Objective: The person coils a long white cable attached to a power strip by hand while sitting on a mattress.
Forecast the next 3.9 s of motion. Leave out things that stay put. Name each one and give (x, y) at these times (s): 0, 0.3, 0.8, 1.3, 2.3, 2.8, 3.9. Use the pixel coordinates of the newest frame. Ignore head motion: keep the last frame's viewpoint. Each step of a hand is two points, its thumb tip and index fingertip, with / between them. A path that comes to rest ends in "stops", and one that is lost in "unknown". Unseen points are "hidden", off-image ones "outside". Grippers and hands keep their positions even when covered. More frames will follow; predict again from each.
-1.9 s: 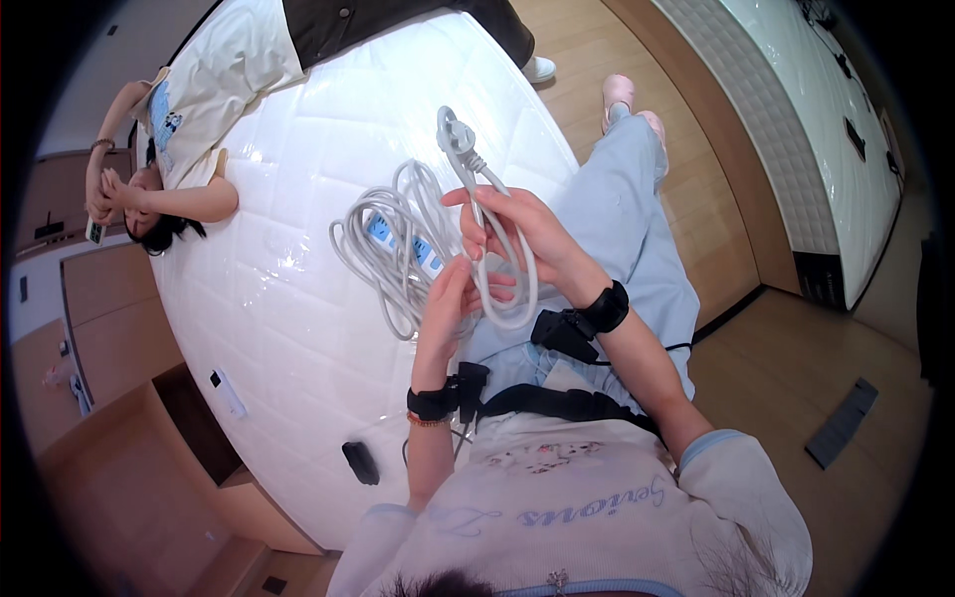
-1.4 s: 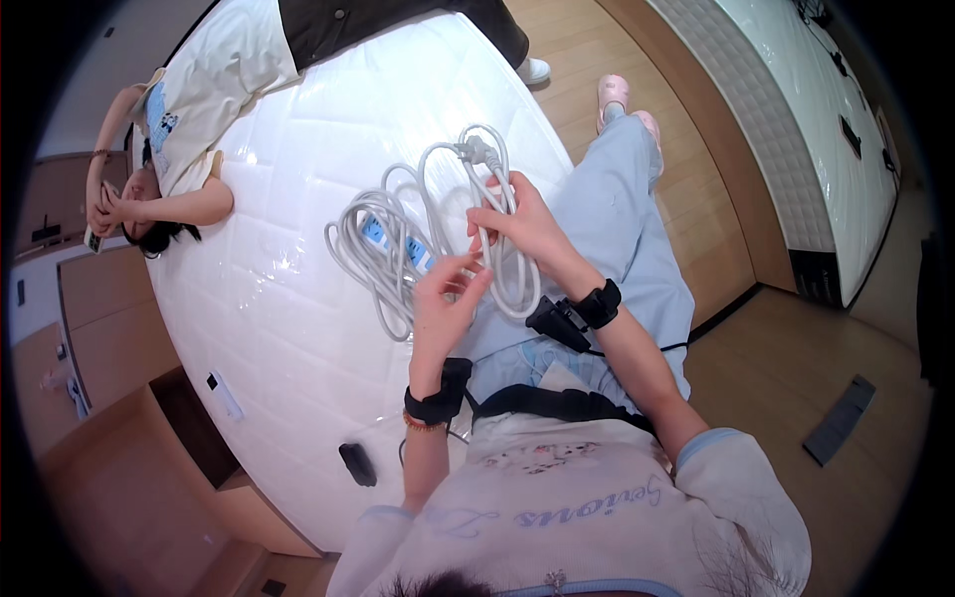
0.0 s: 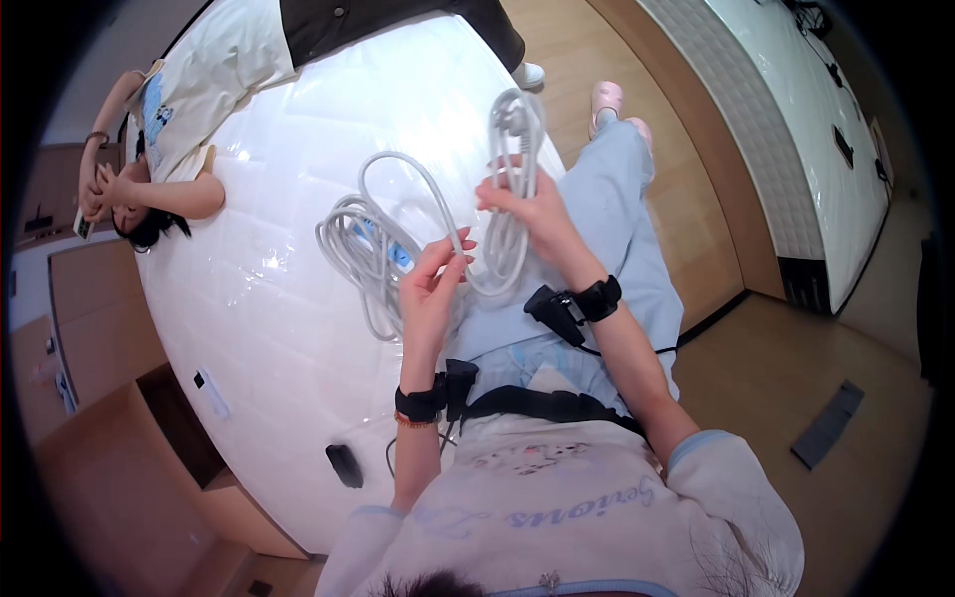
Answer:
long white power cable: (504, 201) (503, 206) (515, 195) (486, 209) (523, 198) (499, 200) (511, 204)
left hand: (460, 255)/(467, 236) (445, 266)/(438, 248) (417, 270)/(415, 245) (454, 270)/(456, 250) (364, 252)/(342, 243) (457, 229)/(449, 198) (423, 261)/(424, 244)
right hand: (487, 183)/(492, 166) (476, 200)/(475, 177) (493, 190)/(479, 163) (460, 198)/(462, 207) (514, 155)/(511, 174) (478, 192)/(480, 199) (488, 190)/(485, 193)

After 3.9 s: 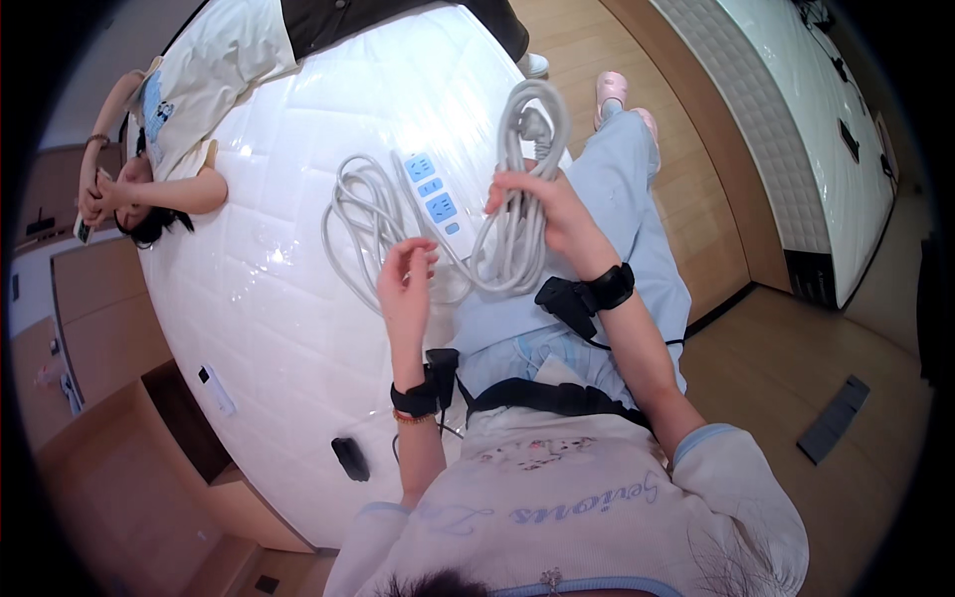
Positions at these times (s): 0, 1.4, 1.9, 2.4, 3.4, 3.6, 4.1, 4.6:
long white power cable: (521, 194) (498, 192) (513, 192) (515, 190) (494, 208) (500, 204) (494, 202) (513, 197)
left hand: (430, 252)/(432, 234) (422, 240)/(415, 215) (470, 253)/(451, 211) (513, 279)/(490, 258) (475, 249)/(472, 230) (454, 247)/(442, 226) (466, 251)/(462, 216) (436, 234)/(445, 222)
right hand: (497, 180)/(494, 183) (474, 197)/(479, 188) (485, 193)/(486, 174) (492, 226)/(464, 189) (468, 209)/(464, 192) (477, 208)/(477, 198) (471, 212)/(464, 180) (499, 184)/(487, 156)

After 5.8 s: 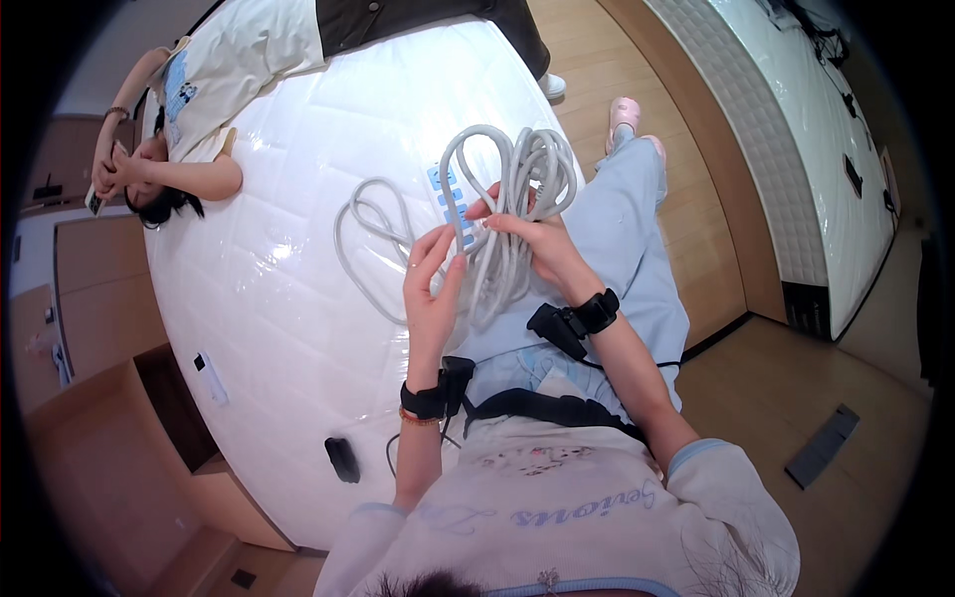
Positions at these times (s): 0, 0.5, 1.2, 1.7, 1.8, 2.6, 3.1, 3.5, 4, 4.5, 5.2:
long white power cable: (512, 216) (509, 211) (489, 211) (497, 202) (512, 202) (499, 213) (513, 208) (530, 197) (506, 211) (512, 201) (513, 204)
left hand: (460, 259)/(453, 227) (500, 264)/(478, 234) (513, 284)/(489, 258) (494, 276)/(469, 239) (455, 266)/(435, 239) (412, 245)/(412, 226) (406, 257)/(415, 244) (382, 249)/(387, 243) (455, 245)/(456, 229) (476, 250)/(469, 216) (390, 272)/(396, 270)
right hand: (492, 220)/(486, 193) (487, 226)/(483, 199) (463, 239)/(461, 207) (474, 243)/(466, 228) (486, 232)/(484, 221) (472, 239)/(474, 229) (486, 227)/(490, 217) (511, 203)/(510, 195) (479, 232)/(482, 223) (493, 219)/(487, 207) (489, 220)/(486, 205)

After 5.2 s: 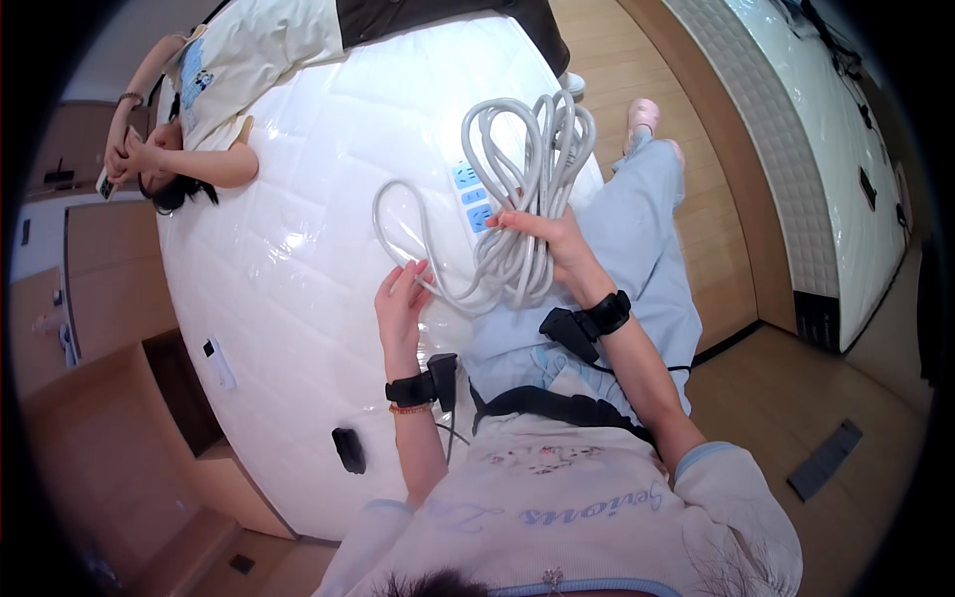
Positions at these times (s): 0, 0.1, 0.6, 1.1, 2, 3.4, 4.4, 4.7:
long white power cable: (533, 201) (534, 201) (523, 196) (546, 188) (532, 194) (486, 211) (484, 199) (465, 211)
white power strip with blue sockets: (473, 201) (473, 201) (473, 201) (503, 203) (501, 199) (393, 218) (385, 240) (385, 240)
left hand: (407, 263)/(412, 263) (409, 255)/(419, 249) (463, 239)/(464, 234) (490, 273)/(462, 231) (524, 279)/(503, 242) (414, 258)/(406, 250) (456, 253)/(445, 243) (423, 258)/(419, 248)
right hand: (509, 215)/(507, 201) (509, 215)/(506, 200) (505, 216)/(495, 199) (529, 193)/(524, 189) (512, 225)/(509, 199) (468, 233)/(479, 211) (516, 177)/(493, 187) (521, 182)/(531, 165)

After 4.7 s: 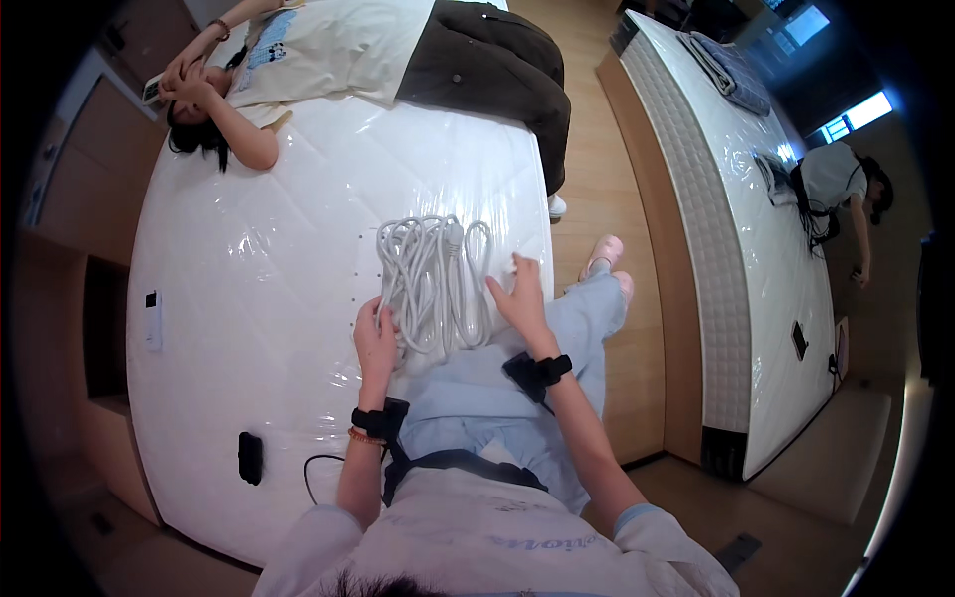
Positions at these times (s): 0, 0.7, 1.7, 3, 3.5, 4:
left hand: (384, 310)/(382, 300) (380, 312)/(377, 300) (384, 309)/(375, 293) (434, 305)/(436, 294) (438, 316)/(434, 304) (437, 337)/(435, 328)
right hand: (488, 275)/(500, 264) (476, 288)/(482, 296) (519, 294)/(514, 283) (481, 300)/(495, 284) (490, 299)/(494, 291) (465, 346)/(478, 315)

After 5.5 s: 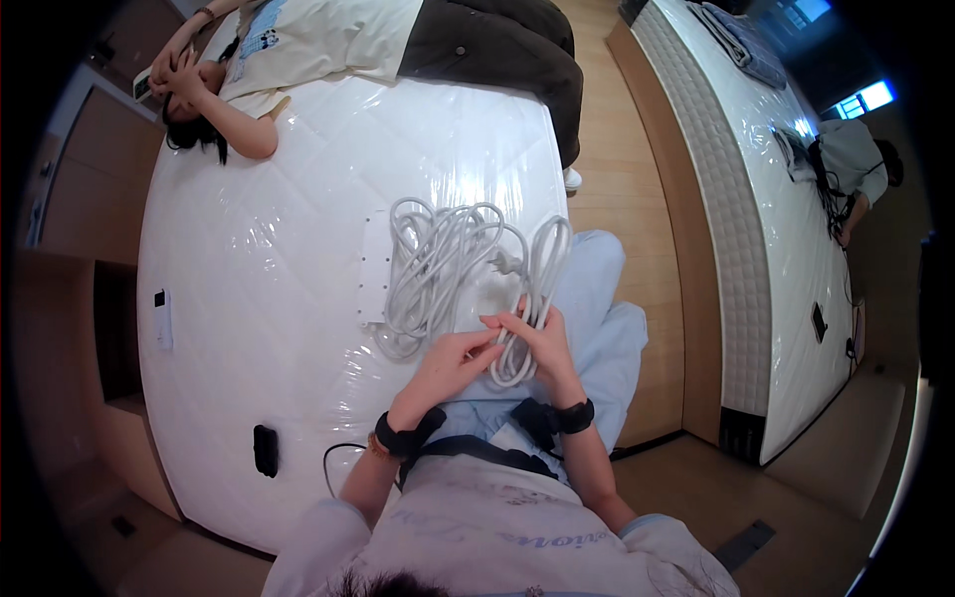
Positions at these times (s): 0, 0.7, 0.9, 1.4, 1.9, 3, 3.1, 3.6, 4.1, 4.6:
long white power cable: (480, 284) (493, 255) (493, 254) (510, 258) (502, 277) (498, 285) (499, 286) (521, 285) (510, 281) (527, 277)
left hand: (498, 351)/(502, 345) (424, 304)/(432, 299) (388, 301)/(402, 299) (407, 300)/(416, 300) (493, 338)/(505, 311) (500, 358)/(494, 323) (502, 361)/(496, 333) (486, 322)/(494, 318) (480, 345)/(484, 317) (481, 340)/(494, 308)
right hand: (504, 317)/(506, 315) (536, 301)/(545, 293) (537, 297)/(548, 291) (539, 289)/(551, 286) (496, 311)/(507, 278) (498, 317)/(507, 300) (498, 320)/(500, 301) (519, 324)/(523, 298) (508, 309)/(520, 295) (514, 304)/(523, 286)

